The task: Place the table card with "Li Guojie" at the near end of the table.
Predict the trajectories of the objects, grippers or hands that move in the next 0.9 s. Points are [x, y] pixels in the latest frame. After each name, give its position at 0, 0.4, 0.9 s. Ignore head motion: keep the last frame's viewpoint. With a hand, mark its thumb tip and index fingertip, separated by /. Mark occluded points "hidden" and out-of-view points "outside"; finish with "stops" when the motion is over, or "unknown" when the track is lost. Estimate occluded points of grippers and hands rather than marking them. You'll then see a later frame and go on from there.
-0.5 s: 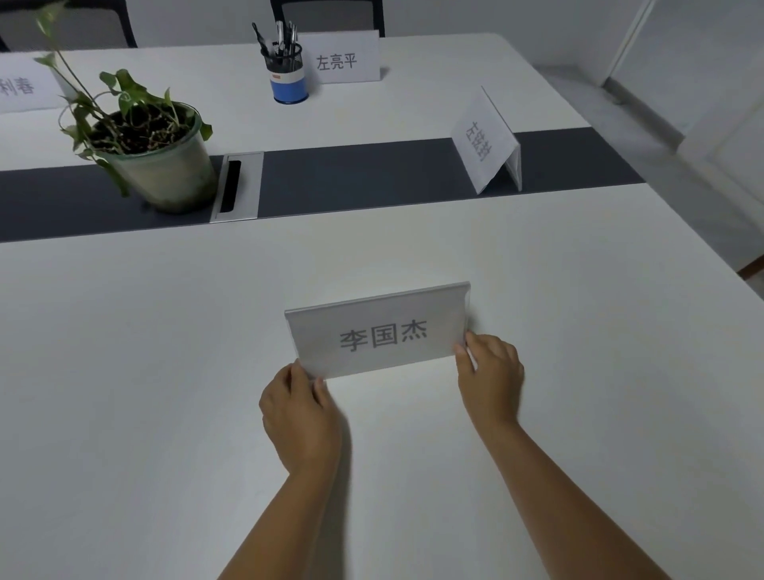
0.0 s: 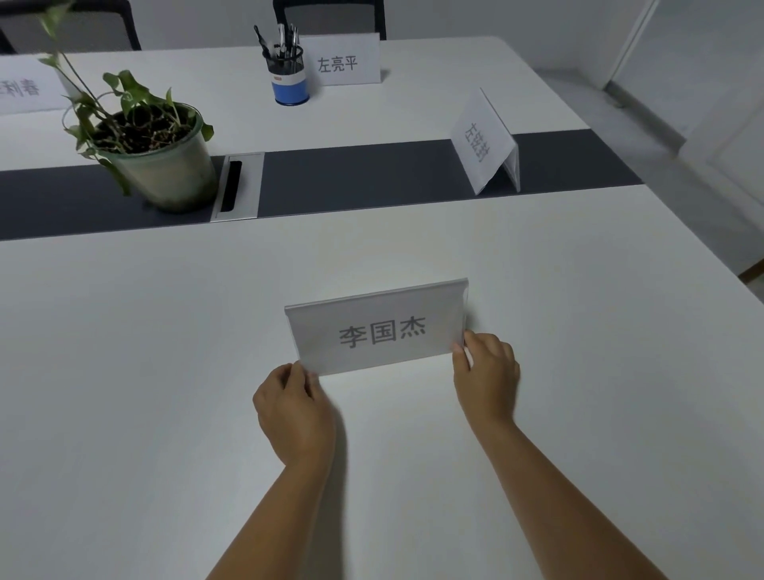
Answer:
left hand: [301, 376]/[307, 381] [303, 376]/[304, 373] [306, 393]/[301, 400]

